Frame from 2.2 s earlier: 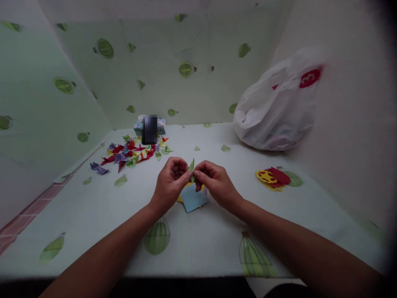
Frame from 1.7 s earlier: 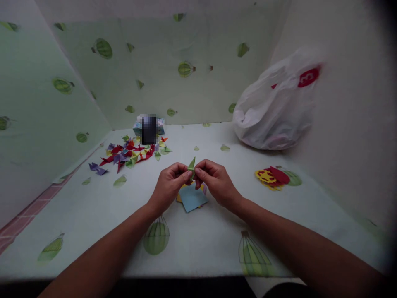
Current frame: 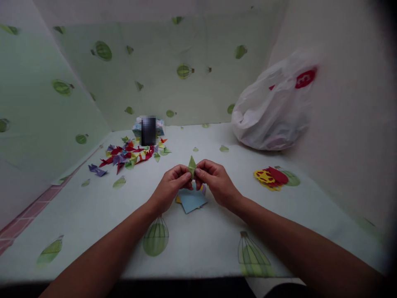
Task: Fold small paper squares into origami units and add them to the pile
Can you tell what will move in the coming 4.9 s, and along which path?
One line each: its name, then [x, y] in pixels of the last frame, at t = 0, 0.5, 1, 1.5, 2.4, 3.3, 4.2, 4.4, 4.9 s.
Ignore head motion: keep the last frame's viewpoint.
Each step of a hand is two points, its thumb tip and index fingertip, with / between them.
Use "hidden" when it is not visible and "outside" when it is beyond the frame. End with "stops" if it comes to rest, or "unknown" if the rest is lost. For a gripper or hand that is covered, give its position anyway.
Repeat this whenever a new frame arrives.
small green folded origami paper: [192, 167] [186, 169] [187, 173] [192, 173] [192, 178] [190, 171] [188, 173] [189, 172] [188, 168]
left hand: [193, 173]/[191, 176] [194, 172]/[189, 173] [193, 176]/[194, 164] [194, 175]/[191, 171] [188, 173]/[189, 172] [192, 173]/[190, 171] [189, 171]/[186, 175] stops
right hand: [193, 169]/[197, 174] [194, 175]/[192, 180] [191, 176]/[193, 175] [193, 170]/[198, 174] [195, 175]/[194, 174] [192, 171]/[195, 175] [189, 177]/[193, 184] [192, 173]/[195, 179] [193, 166]/[193, 175]

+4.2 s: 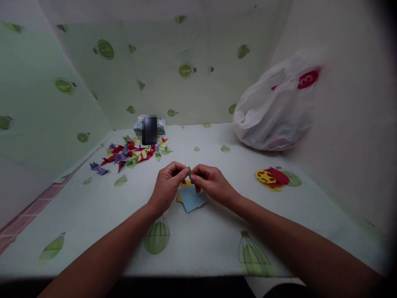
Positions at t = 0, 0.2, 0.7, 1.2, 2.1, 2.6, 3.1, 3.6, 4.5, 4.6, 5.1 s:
left hand: [191, 170]/[188, 174] [191, 170]/[188, 174] [192, 170]/[186, 175] [197, 176]/[192, 181] [194, 172]/[192, 182] [193, 170]/[191, 175] stops
right hand: [191, 177]/[195, 183] [194, 172]/[197, 178] [195, 165]/[195, 174] [193, 168]/[198, 177] [191, 173]/[197, 177] [193, 169]/[196, 175] [194, 173]/[196, 174] [195, 175]/[198, 179] [195, 174]/[195, 173] [195, 175]/[195, 175] [196, 176]/[193, 178]

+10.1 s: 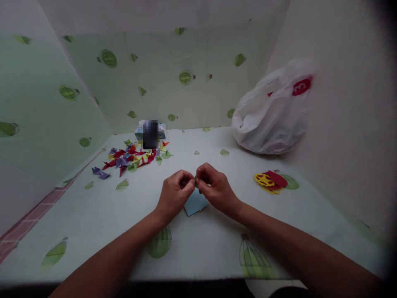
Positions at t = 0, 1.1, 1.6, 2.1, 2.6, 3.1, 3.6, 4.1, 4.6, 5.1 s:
right hand: [199, 181]/[200, 181] [196, 178]/[198, 174] [195, 178]/[196, 178] [197, 177]/[194, 180] [196, 178]/[194, 179] [195, 178]/[196, 174] [197, 178]/[196, 178] stops

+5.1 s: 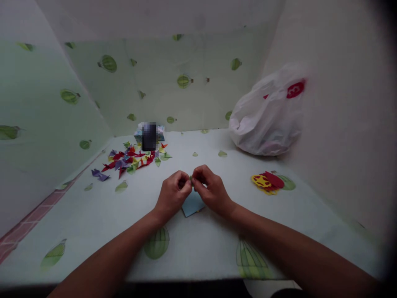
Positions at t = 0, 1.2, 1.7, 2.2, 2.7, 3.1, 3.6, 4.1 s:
left hand: [190, 181]/[189, 184] [191, 177]/[189, 179] [190, 176]/[188, 180] [188, 175]/[185, 171] stops

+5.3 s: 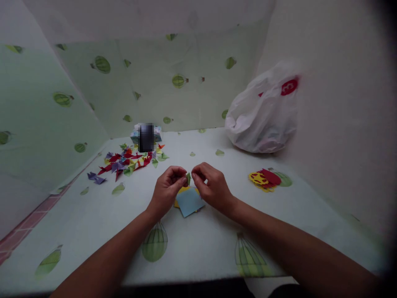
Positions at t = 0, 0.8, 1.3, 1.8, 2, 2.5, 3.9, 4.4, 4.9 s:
right hand: [194, 175]/[193, 179] [193, 176]/[191, 181] [193, 177]/[192, 181] [194, 174]/[193, 177] [193, 175]/[193, 179] [193, 176]/[192, 176] [188, 181]/[186, 187] [193, 174]/[192, 178] [191, 176]/[188, 178]

